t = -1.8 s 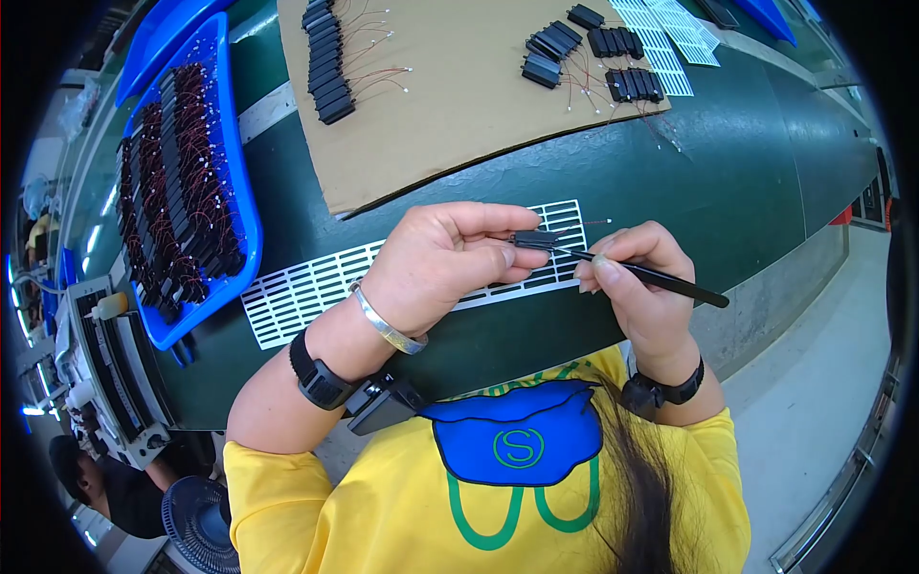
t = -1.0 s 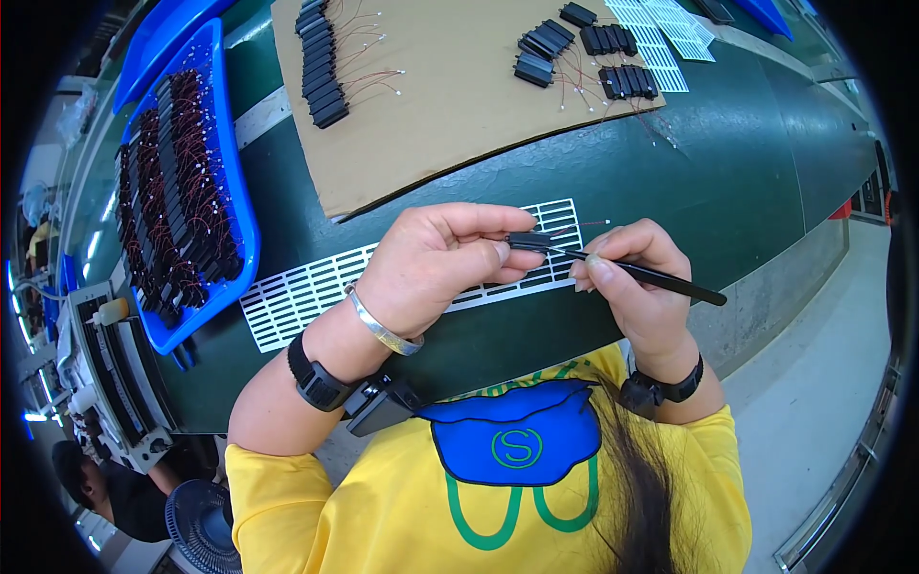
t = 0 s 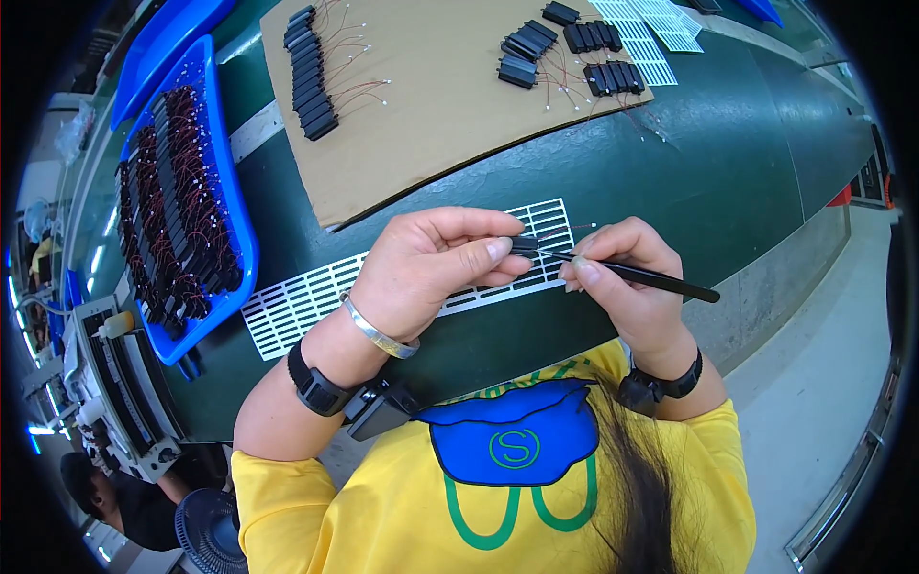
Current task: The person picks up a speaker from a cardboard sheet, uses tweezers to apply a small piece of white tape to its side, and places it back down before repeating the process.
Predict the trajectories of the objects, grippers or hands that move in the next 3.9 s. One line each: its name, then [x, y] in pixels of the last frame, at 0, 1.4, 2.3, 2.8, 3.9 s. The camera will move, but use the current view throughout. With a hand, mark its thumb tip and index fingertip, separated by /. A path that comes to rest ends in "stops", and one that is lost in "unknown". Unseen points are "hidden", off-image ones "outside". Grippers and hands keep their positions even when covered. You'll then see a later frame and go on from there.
black tweezers: [636, 274] [623, 302] [592, 296] [590, 319] [603, 282]
small black wired speaker: [518, 245] [509, 247] [528, 268] [523, 278] [535, 266]
left hand: [499, 242]/[516, 224] [485, 233]/[505, 224] [497, 251]/[514, 231] [525, 280]/[525, 253] [508, 262]/[516, 255]
right hand: [581, 271]/[587, 257] [576, 287]/[589, 272] [549, 280]/[565, 267] [541, 293]/[558, 288] [555, 273]/[560, 243]

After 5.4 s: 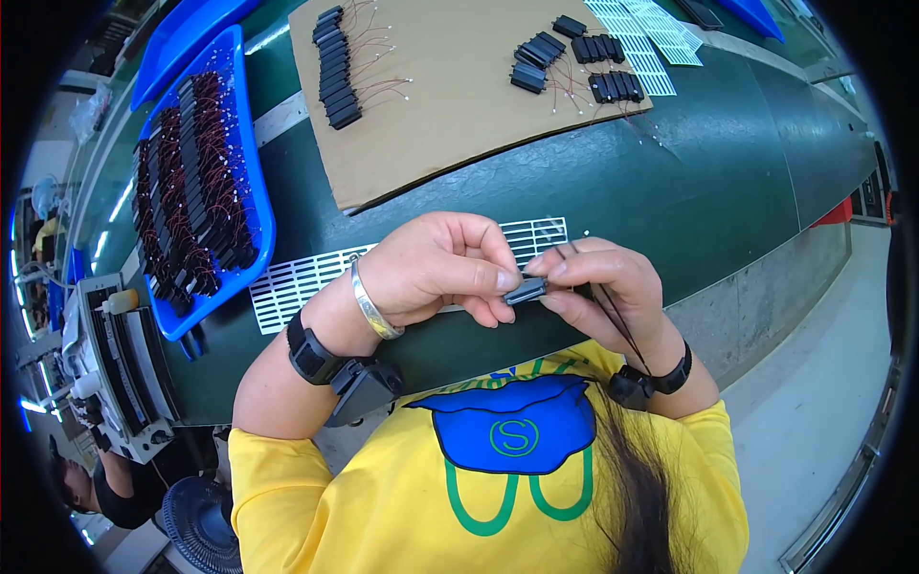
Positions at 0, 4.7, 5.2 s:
black tweezers: [603, 298] [599, 328] [600, 328]
small black wired speaker: [526, 290] [509, 268] [509, 268]
left hand: [509, 273]/[512, 271] [498, 255]/[513, 252] unknown
right hand: [552, 301]/[564, 274] [556, 305]/[561, 296] unknown

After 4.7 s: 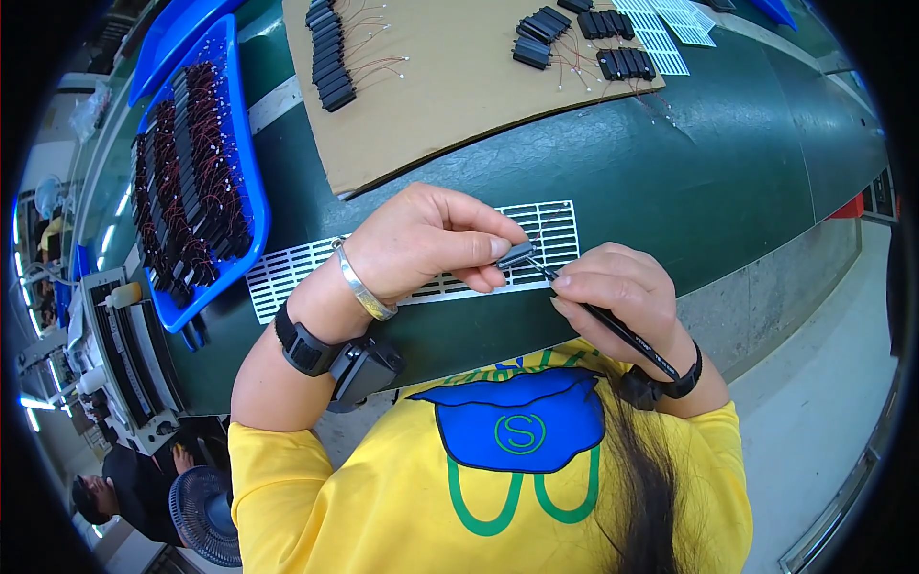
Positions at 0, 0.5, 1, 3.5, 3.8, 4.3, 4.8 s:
black tweezers: [609, 320] [610, 321] [610, 322] [584, 337] [592, 335] [599, 314] [615, 303]
small black wired speaker: [514, 254] [514, 254] [513, 254] hidden [516, 250] [410, 150] [344, 106]

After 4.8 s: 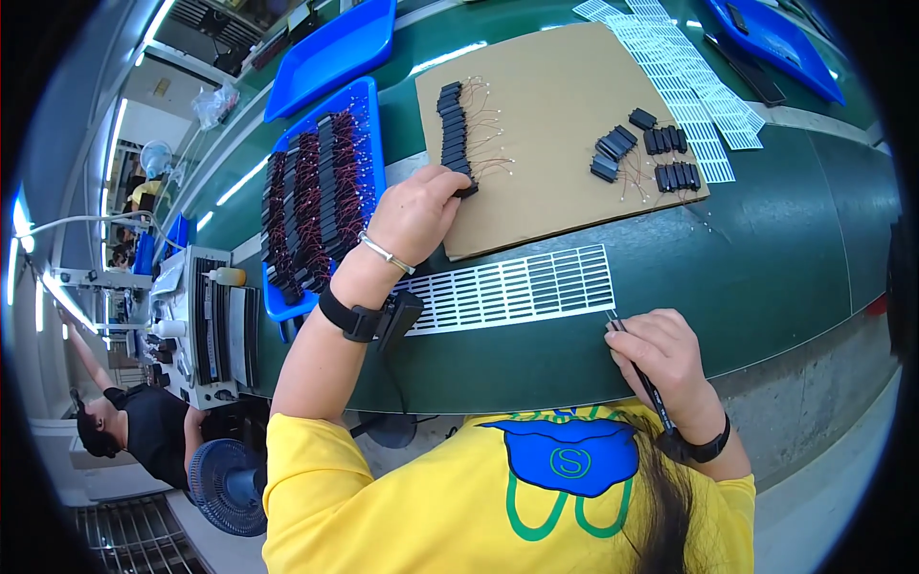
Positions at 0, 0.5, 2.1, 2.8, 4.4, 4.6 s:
black tweezers: [640, 373] [643, 371] [612, 364] [641, 359] [632, 364] [635, 379]
small black wired speaker: [602, 174] [606, 173] [575, 334] [557, 276] hidden [578, 296]
left hand: [455, 197]/[463, 186] [589, 174]/[599, 167] [572, 343]/[581, 324] [547, 275]/[556, 262] unknown
right hand: [624, 348]/[620, 339] [622, 343]/[624, 333] [591, 351]/[594, 339] [601, 349]/[604, 336] [596, 349]/[604, 344] [597, 359]/[603, 357]

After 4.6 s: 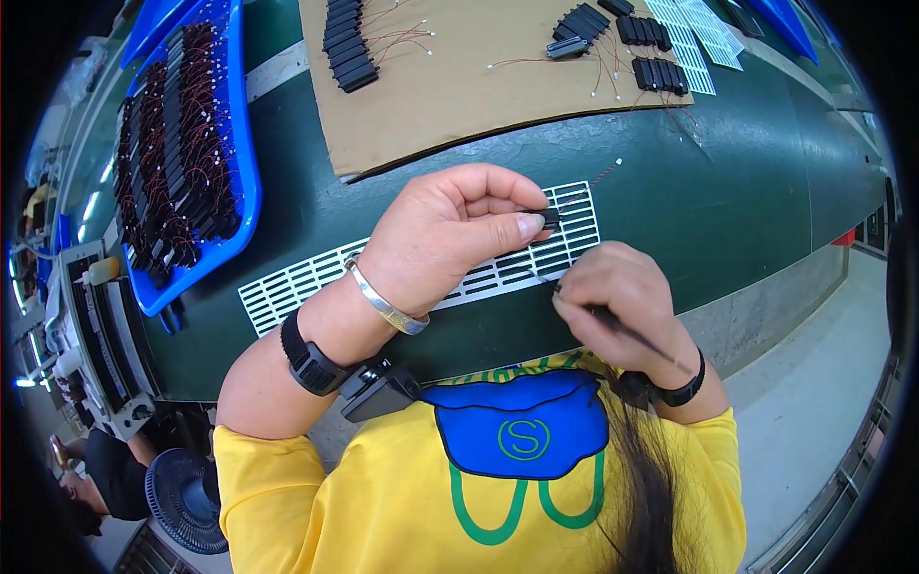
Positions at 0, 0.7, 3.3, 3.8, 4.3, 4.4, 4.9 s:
black tweezers: [623, 329] [672, 272] hidden [657, 271] stops
left hand: [531, 224]/[540, 200] [525, 231]/[540, 205] [514, 232]/[542, 210] unknown
right hand: [567, 302]/[580, 302] [632, 260]/[638, 254] unknown

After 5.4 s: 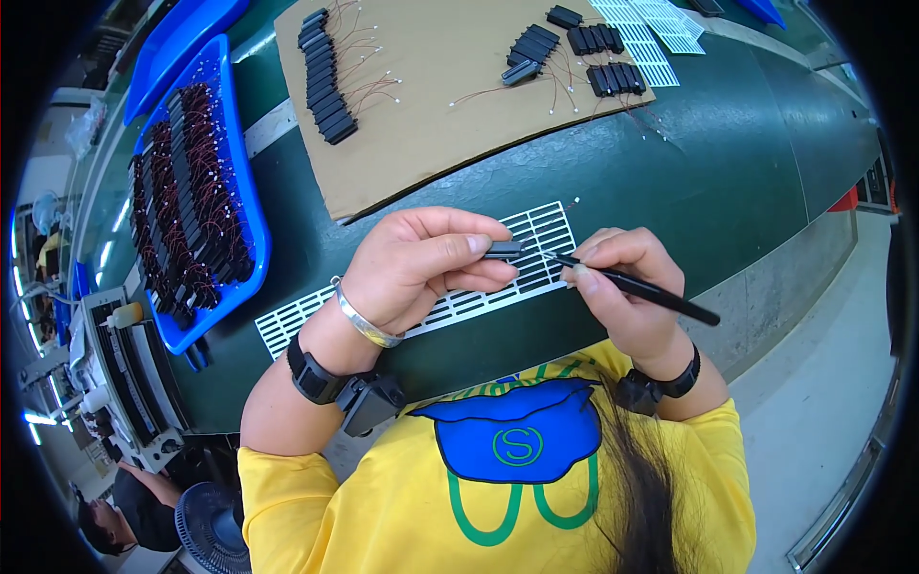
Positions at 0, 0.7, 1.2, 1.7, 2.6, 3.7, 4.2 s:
black tweezers: [635, 286] [578, 299] [594, 314] [667, 303] [646, 284] [580, 315] [634, 298]
small black wired speaker: [501, 250] [518, 273] [537, 280] [480, 255] [346, 144] stops
small black wired speaker: [520, 73] [520, 73] [520, 73] [520, 73] [520, 73] [526, 277] [479, 215]
left hand: [477, 237]/[502, 229] [490, 251]/[514, 236] [518, 272]/[526, 262] [454, 256]/[460, 248] [491, 101]/[497, 93] [507, 268]/[504, 257] [463, 228]/[467, 211]
right hand: [578, 279]/[588, 269] [541, 283]/[551, 272] [548, 290]/[563, 278] [604, 313]/[644, 272] [609, 284]/[624, 253] [538, 300]/[560, 282] [582, 293]/[601, 264]

